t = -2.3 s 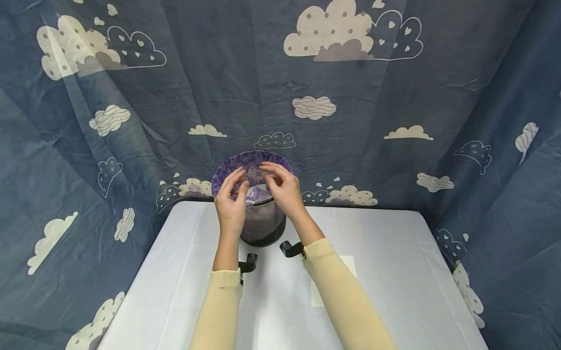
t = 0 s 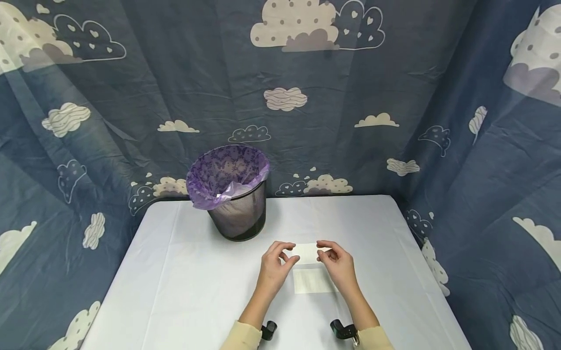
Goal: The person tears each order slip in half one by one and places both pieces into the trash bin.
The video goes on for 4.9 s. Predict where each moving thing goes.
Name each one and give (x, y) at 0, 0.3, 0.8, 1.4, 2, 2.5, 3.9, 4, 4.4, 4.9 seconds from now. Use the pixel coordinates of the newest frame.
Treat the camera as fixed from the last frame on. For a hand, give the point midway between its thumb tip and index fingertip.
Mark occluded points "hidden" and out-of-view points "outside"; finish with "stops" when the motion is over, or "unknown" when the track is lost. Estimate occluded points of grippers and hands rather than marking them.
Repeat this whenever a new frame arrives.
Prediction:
white paper order slip: (313, 281) (313, 281) (313, 281) (313, 281) (313, 281) (321, 278) (322, 282) (321, 279) (312, 269) (291, 255)
left hand: (305, 250) (310, 257) (317, 265) (323, 275) (323, 276) (324, 279) (324, 273) (323, 271) (315, 258) (299, 239)
right hand: (324, 246) (326, 255) (328, 266) (330, 267) (329, 269) (329, 269) (327, 273) (325, 271) (317, 258) (301, 240)

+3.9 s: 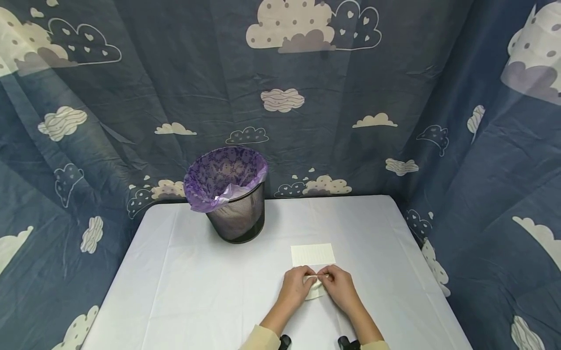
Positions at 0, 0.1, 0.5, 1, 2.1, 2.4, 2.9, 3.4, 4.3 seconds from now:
white paper order slip: (316, 287) (314, 285) (307, 272) (291, 256) (280, 245) stops
left hand: (323, 275) (322, 272) (313, 259) (298, 241) (288, 230) stops
right hand: (326, 274) (325, 272) (316, 260) (300, 241) (289, 230) (290, 230) (291, 229) (292, 230) (296, 230)

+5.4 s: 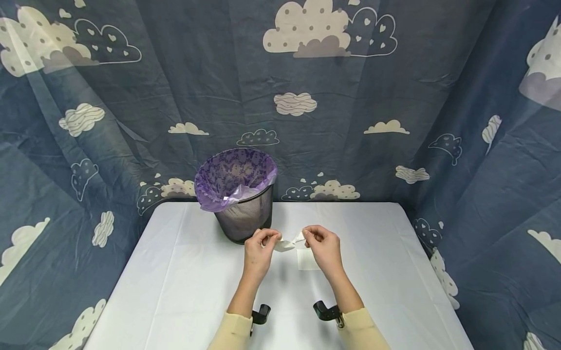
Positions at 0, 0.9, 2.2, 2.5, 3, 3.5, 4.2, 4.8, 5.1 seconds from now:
white paper order slip: (288, 244) (275, 248) (257, 214) (241, 192) (228, 180) (230, 182) (231, 192) stops
left hand: (289, 234) (279, 231) (257, 198) (238, 179) (225, 169) (228, 171) (235, 171) (270, 182) (287, 195)
right hand: (311, 230) (322, 229) (291, 183) (281, 172) (268, 166) (263, 166) (268, 166) (297, 182) (314, 197)

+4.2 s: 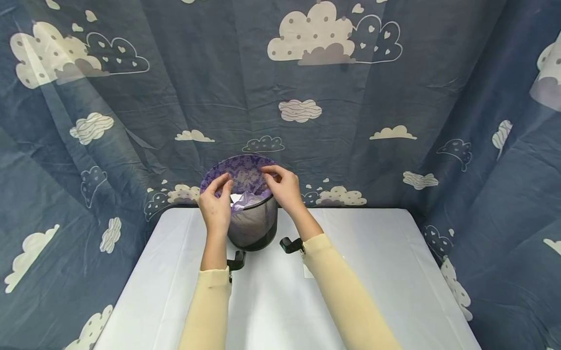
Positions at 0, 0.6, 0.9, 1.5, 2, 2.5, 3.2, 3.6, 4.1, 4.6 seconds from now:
white paper order slip: (309, 270) (309, 270) (309, 270) (309, 270) (309, 270) (309, 270) (309, 270) (309, 270) (337, 263) (336, 269)
left hand: (239, 177) (274, 188) (291, 202) (310, 229) (318, 245) (325, 255) (330, 260) stops
right hand: (273, 172) (302, 188) (319, 203) (331, 232) (335, 249) (338, 258) (338, 258) (337, 257) (334, 257) (329, 260)

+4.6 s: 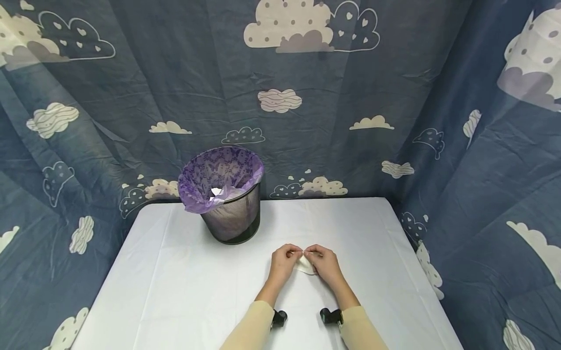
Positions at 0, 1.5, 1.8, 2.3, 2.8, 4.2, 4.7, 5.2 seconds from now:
white paper order slip: (305, 264) (281, 242) (279, 241) (281, 241) (281, 241) (281, 236) (283, 234) (286, 235)
left hand: (309, 250) (291, 226) (289, 223) (290, 223) (289, 222) (284, 220) stops
right hand: (312, 250) (293, 226) (291, 223) (292, 223) (292, 222) (298, 219) (303, 218) (306, 219)

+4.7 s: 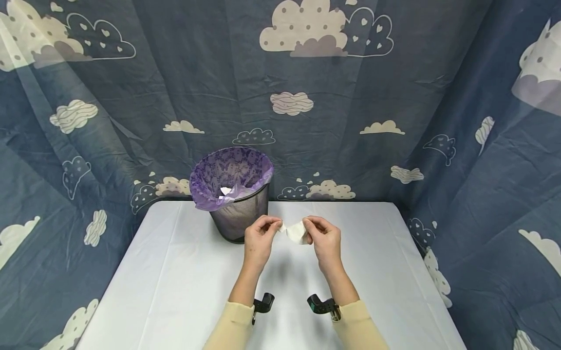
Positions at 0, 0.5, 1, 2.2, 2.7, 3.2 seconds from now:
white paper order slip: (295, 232) (298, 233) (302, 236) (275, 192) (255, 166) (241, 169)
left hand: (290, 220) (289, 221) (283, 221) (255, 191) (230, 168) (229, 169)
right hand: (311, 219) (315, 221) (318, 222) (290, 176) (268, 151) (255, 157)

